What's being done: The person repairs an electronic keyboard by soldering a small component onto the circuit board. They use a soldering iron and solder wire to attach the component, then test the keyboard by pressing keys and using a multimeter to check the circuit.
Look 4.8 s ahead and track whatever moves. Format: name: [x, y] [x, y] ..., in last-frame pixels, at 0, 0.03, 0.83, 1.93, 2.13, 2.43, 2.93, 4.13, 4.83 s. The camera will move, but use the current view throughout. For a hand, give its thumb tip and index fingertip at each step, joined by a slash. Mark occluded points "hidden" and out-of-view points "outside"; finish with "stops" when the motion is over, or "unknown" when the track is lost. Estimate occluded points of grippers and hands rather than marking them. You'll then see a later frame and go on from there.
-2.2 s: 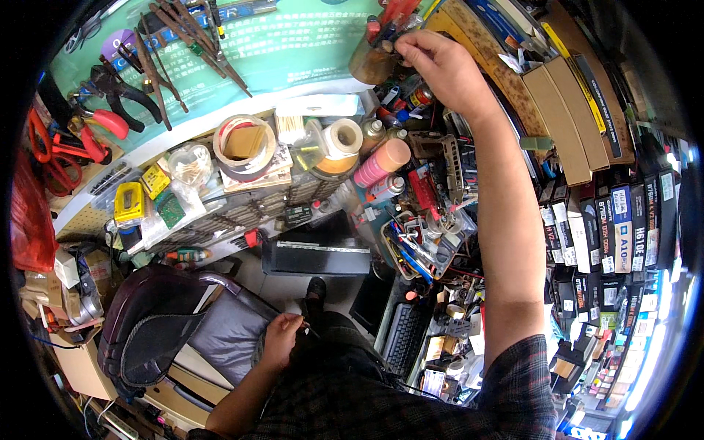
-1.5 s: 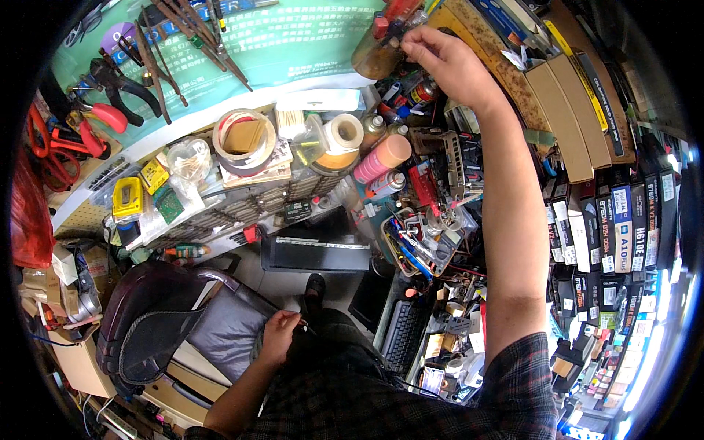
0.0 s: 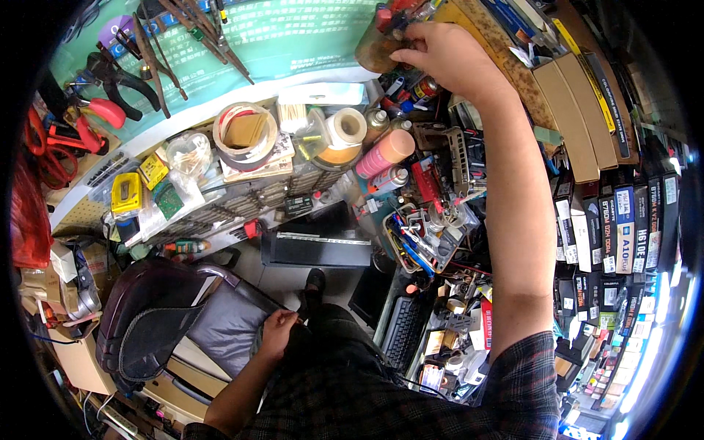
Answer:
black-handled precision screwdriver: [404, 41] [404, 41] [388, 144] [372, 197] [371, 198] [371, 200] [367, 198] [458, 44] [321, 302]
left hand: [294, 314]/[294, 316] [294, 314]/[294, 316] [291, 251]/[293, 245] [337, 210]/[337, 199] [339, 215]/[335, 202] [340, 215]/[335, 200] [337, 211]/[332, 197] [308, 298]/[307, 295] [292, 287]/[297, 289]
right hand: [396, 53]/[410, 39] [396, 51]/[409, 38] [426, 148]/[405, 146] [396, 200]/[381, 195] [396, 206]/[384, 204] [394, 207]/[387, 207] [389, 204]/[382, 207] [439, 30]/[446, 37] [335, 299]/[329, 293]

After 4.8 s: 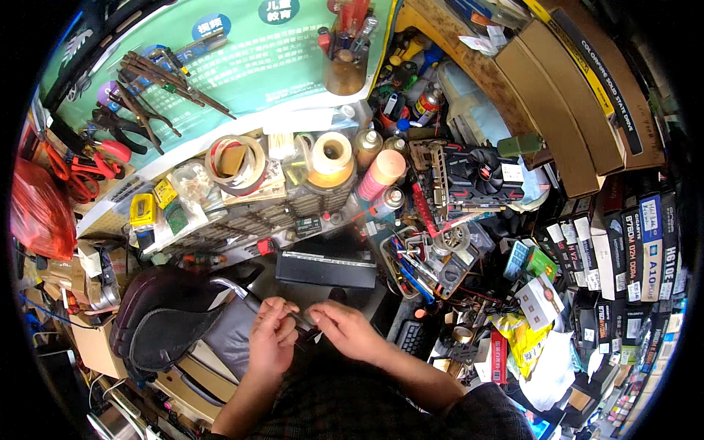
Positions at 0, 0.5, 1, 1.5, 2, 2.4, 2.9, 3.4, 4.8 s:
black-handled precision screwdriver: [301, 320] [297, 333] [294, 344] [295, 340] [298, 339] [298, 337] [296, 336] [298, 337] hidden
slim black precision screwdriver: hidden hidden [366, 40] [366, 40] [367, 48] [396, 43] [387, 150] [388, 162] [219, 422]
left hand: [275, 303]/[280, 305] [269, 329]/[275, 330] [276, 332]/[280, 335] [281, 334]/[284, 335] [286, 333]/[288, 336] [286, 332]/[289, 334] [286, 320]/[289, 321] [290, 323]/[292, 323] outside/[196, 433]
right hand: [315, 319]/[312, 312] [348, 160]/[347, 152] [378, 49]/[374, 33] [369, 57]/[365, 44] [372, 54]/[369, 46] [398, 48]/[404, 38] [428, 168]/[407, 142] [424, 173]/[403, 148] [191, 424]/[197, 432]

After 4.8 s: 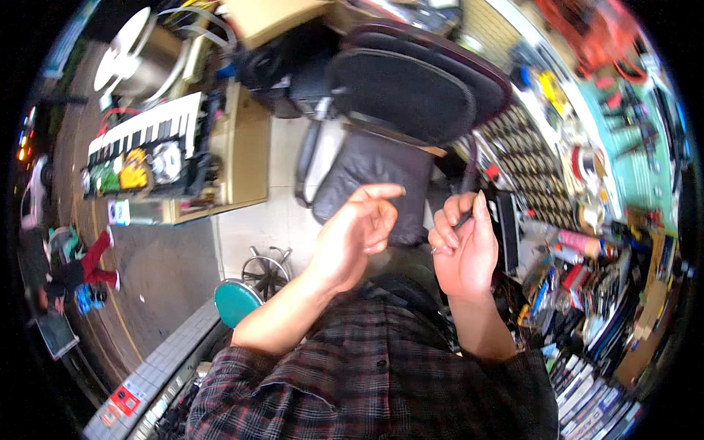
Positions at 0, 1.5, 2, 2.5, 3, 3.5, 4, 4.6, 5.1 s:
slim black precision screwdriver: [460, 222] [646, 242] [648, 238] [645, 233] [639, 232] [570, 233] [362, 229] [245, 233] [216, 252]
left hand: [368, 190]/[398, 192] [303, 245]/[301, 250] [316, 263]/[308, 265] [307, 267]/[306, 274] [313, 271]/[312, 274] [310, 270]/[308, 272] [368, 273]/[371, 257] [251, 280]/[251, 265] [210, 266]/[212, 263]
right hand: [487, 198]/[465, 206] [654, 236]/[652, 235] [655, 231]/[652, 231] [650, 229]/[649, 230] [644, 226]/[642, 227] [643, 237]/[643, 233] [382, 213]/[366, 223] [248, 213]/[239, 222] [198, 239]/[200, 238]

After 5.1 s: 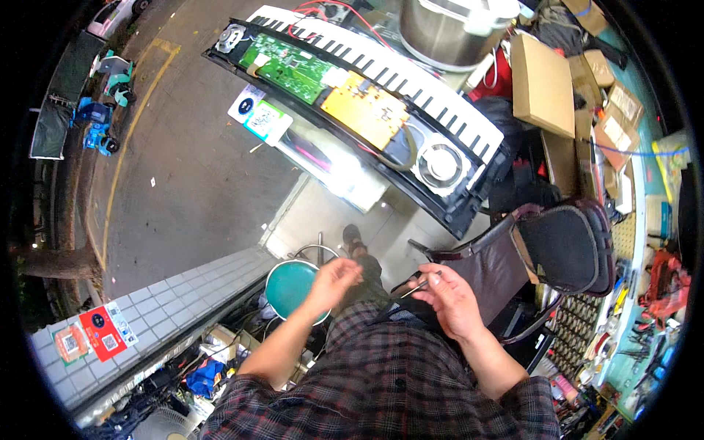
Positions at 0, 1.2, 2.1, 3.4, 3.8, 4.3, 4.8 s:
black-handled precision screwdriver: hidden [277, 117] [262, 84] hidden hidden hidden hidden
slim black precision screwdriver: [418, 287] [293, 136] [295, 71] [289, 69] stops
left hand: [355, 272]/[356, 269] [270, 131]/[275, 125] [291, 76]/[290, 54] [292, 75]/[292, 44] [293, 75]/[291, 43] [294, 74]/[290, 41] [294, 72]/[291, 55]
right hand: [433, 276]/[420, 268] [295, 131]/[296, 127] [294, 76]/[300, 60] [287, 75]/[287, 61] [282, 78]/[282, 67] stops

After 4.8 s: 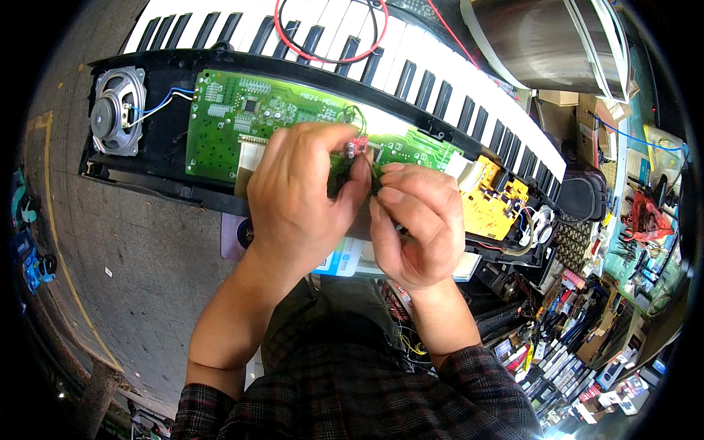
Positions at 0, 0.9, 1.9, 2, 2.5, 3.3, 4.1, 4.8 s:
black-handled precision screwdriver: hidden hidden hidden hidden hidden [411, 200] [396, 196] [386, 196]
slim black precision screwdriver: [383, 194] [361, 293] hidden hidden hidden [367, 267] stops
left hand: [360, 158]/[355, 127] [360, 160]/[359, 123] [361, 156]/[354, 109] [361, 156]/[354, 109] [360, 154]/[355, 123] [355, 152]/[355, 123] [354, 157]/[355, 128] [357, 156]/[355, 136]
right hand: [366, 203]/[378, 195] [354, 304]/[358, 302] [322, 247]/[326, 239] [323, 248]/[327, 239] [329, 258]/[331, 252] [401, 200]/[430, 188] [378, 191]/[407, 185] [366, 192]/[393, 188]

